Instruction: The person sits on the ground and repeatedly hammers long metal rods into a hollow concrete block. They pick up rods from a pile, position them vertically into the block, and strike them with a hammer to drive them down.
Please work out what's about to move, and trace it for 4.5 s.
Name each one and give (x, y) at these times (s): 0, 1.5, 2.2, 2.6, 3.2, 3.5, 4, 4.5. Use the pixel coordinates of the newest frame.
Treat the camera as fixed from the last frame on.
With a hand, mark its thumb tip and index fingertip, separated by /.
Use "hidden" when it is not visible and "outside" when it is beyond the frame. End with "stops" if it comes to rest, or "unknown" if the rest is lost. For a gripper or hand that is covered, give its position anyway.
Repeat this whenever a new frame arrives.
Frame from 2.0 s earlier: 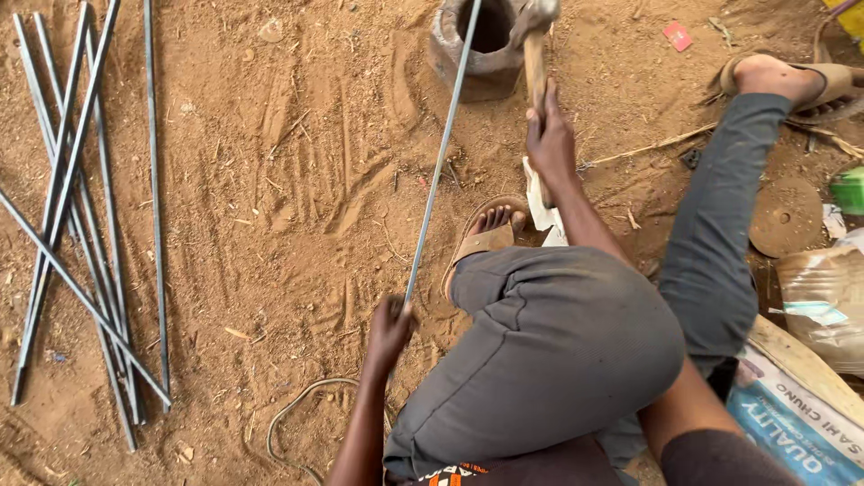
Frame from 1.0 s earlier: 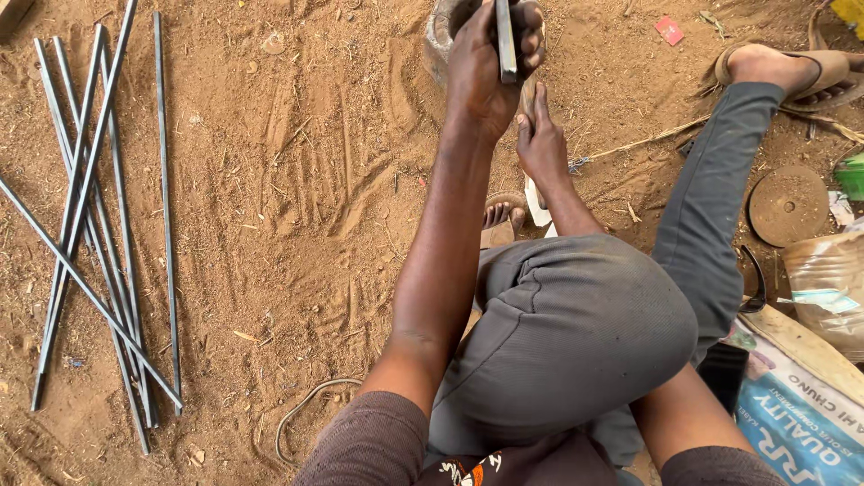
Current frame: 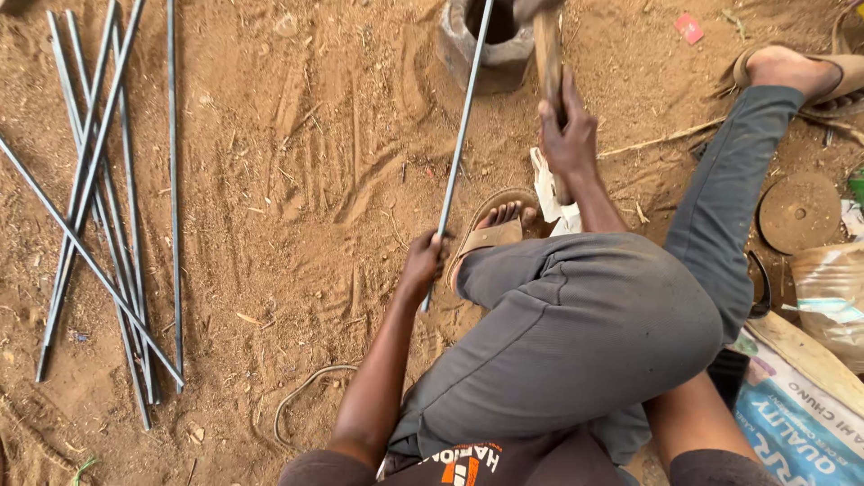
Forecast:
long square metal rod: (463, 124) (457, 118) (552, 24) (546, 28) (554, 30) (497, 81) (487, 57) (491, 48)
hammer with wooden handle: (548, 68) (571, 153) (570, 159) (570, 160) (571, 166) (571, 160) (562, 47) (549, 31)
left hand: (437, 241)/(452, 238) (440, 231)/(444, 235) outside outside outside/(555, 11) (486, 133)/(498, 146) (482, 120)/(483, 123) (489, 85)/(491, 87)
right hand: (544, 102)/(566, 66) (561, 191)/(584, 169) (556, 196)/(583, 174) (556, 197)/(583, 173) (558, 203)/(586, 181) (554, 199)/(585, 177) (545, 102)/(583, 59) (533, 53)/(561, 7)

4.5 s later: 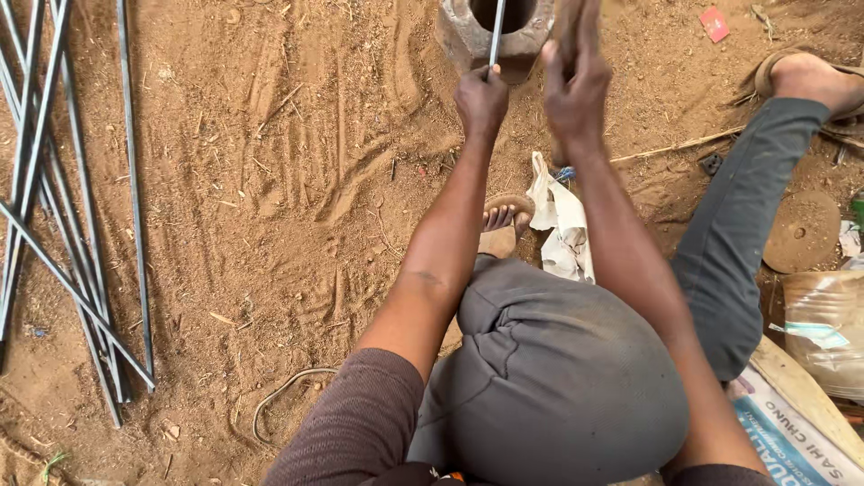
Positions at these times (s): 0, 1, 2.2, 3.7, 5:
long square metal rod: (497, 27) (346, 123) (482, 96) (461, 137) (465, 160)
hammer with wooden handle: (571, 27) (578, 149) (578, 149) (608, 157) (555, 6)
left hand: (493, 71)/(494, 72) (185, 292)/(196, 280) (466, 179)/(485, 177) (423, 295)/(431, 277) (413, 378)/(414, 361)
right hand: (549, 50)/outside (487, 98)/(536, 43) (510, 86)/(498, 80) (589, 172)/(580, 170) outside

